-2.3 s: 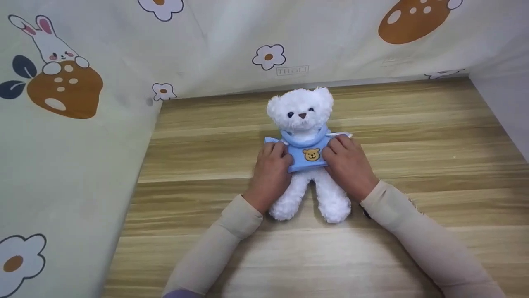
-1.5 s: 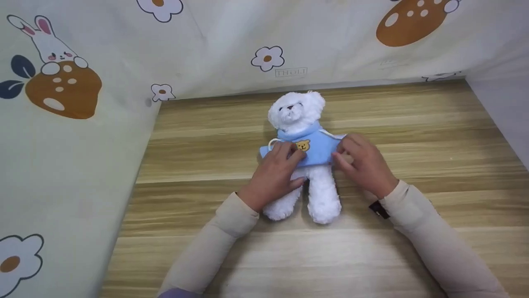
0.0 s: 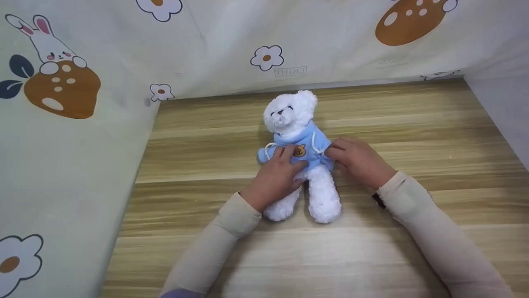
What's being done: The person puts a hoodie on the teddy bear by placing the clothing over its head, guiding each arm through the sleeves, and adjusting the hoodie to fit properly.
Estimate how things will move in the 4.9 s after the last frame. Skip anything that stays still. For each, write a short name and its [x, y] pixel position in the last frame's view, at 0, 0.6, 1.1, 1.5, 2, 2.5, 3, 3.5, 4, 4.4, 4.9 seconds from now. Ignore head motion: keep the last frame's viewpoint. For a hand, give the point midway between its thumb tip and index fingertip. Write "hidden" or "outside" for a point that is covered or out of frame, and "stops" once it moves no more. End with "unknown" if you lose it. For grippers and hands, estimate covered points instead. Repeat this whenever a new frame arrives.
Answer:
white teddy bear: [301, 156] [300, 155] [299, 155] [303, 157] [300, 155] [312, 159] [309, 159] [318, 159] stops
small light blue hoodie: [302, 147] [299, 146] [299, 146] [305, 150] [302, 143] [313, 150] [307, 149] [314, 146] [316, 149] [314, 147] [310, 147]
left hand: [302, 174] [302, 174] [296, 167] [286, 172] [305, 164] [309, 173] [299, 172] [289, 156] [292, 152] [292, 154] [287, 154]
right hand: [327, 159] [324, 153] [329, 150] [346, 132] [339, 147] [359, 137] [319, 160] [329, 160] [325, 165] [324, 163] [314, 156]

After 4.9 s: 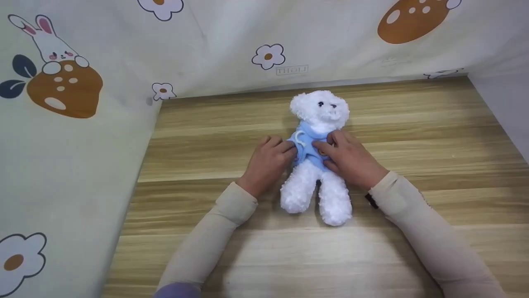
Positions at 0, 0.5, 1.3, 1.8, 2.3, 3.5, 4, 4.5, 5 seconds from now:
small light blue hoodie: [312, 146] [311, 146] [314, 146] [312, 148] [317, 147] [324, 144] [321, 145] [321, 148] hidden
left hand: [288, 154] [293, 153] [281, 148] [279, 155] [276, 158] [310, 149] [300, 162] [286, 164] unknown
right hand: [315, 155] [314, 156] [316, 156] [317, 155] [354, 150] [364, 142] [361, 149] [364, 149] unknown

